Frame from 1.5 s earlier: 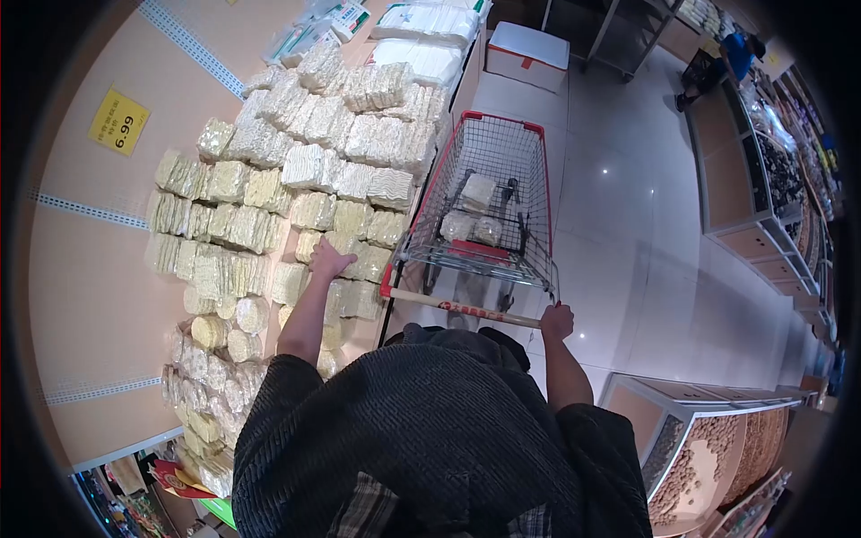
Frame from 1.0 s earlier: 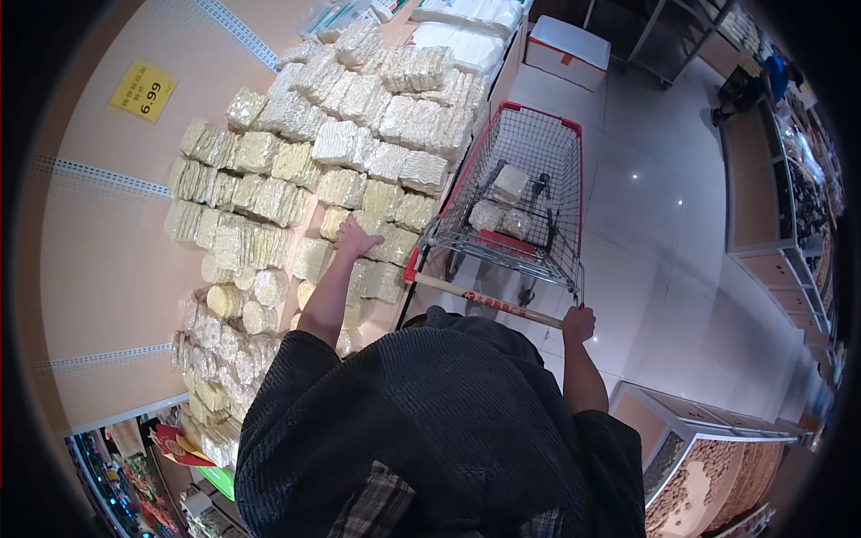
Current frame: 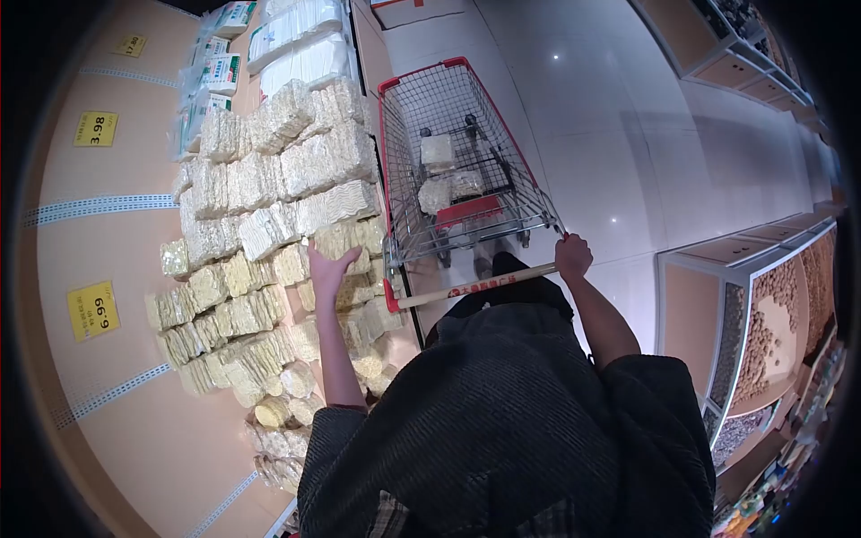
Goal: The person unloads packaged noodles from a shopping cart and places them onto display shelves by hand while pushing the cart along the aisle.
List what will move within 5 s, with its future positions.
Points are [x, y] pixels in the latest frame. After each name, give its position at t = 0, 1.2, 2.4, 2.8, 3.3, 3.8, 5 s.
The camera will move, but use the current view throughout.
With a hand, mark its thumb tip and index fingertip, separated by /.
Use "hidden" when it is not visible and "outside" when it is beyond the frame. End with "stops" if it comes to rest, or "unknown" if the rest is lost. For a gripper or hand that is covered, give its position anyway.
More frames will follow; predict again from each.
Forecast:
red-trimmed wire shopping cart: [455, 172] [452, 169] [452, 158] [438, 159] [428, 179] [431, 188] [440, 169]
yellow square noodle pack: [332, 243] [483, 143] [478, 152] stops
left hand: [359, 251]/[313, 240] [486, 154]/[477, 125] [445, 201]/[436, 183] [402, 271]/[386, 261] [411, 280]/[407, 284] [414, 280]/[411, 286] [305, 269]/[269, 274]

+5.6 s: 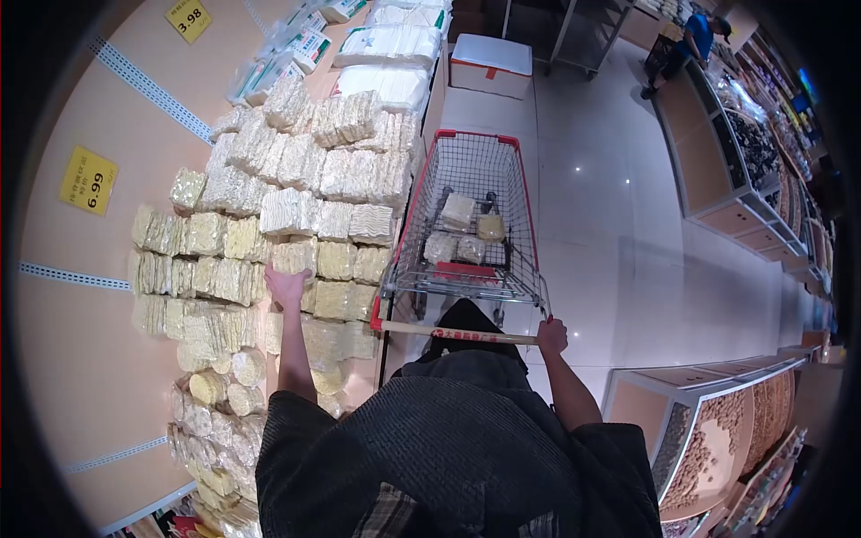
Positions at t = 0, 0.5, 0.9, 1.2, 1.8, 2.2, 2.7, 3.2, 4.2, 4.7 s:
red-trimmed wire shopping cart: [468, 226] [466, 235] [468, 236] [469, 238] [471, 242] [472, 243] [470, 242] [470, 242] [473, 233] [476, 223]
pale yellow square noodle pack: [293, 257] [328, 255] [347, 243] [349, 243] [352, 254] [357, 263] [357, 267] [365, 266] [402, 254] [464, 250]
left hand: [307, 269]/[272, 262] [308, 272]/[326, 256] [324, 264]/[351, 241] [328, 262]/[356, 240] [334, 274]/[359, 254] [341, 280]/[367, 264] [339, 285]/[367, 270] [349, 281]/[375, 270] [407, 256]/[411, 254] [472, 259]/[456, 227]

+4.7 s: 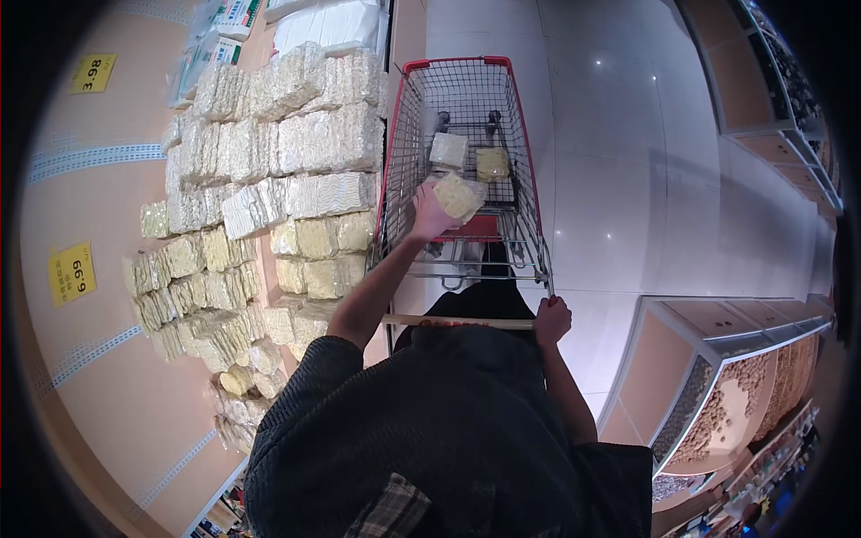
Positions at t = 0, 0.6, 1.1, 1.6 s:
pale yellow square noodle pack: [457, 198] [486, 158] stops
left hand: [460, 222]/[436, 184] [489, 171]/[485, 141] [499, 155]/[491, 138] [508, 139]/[498, 144]

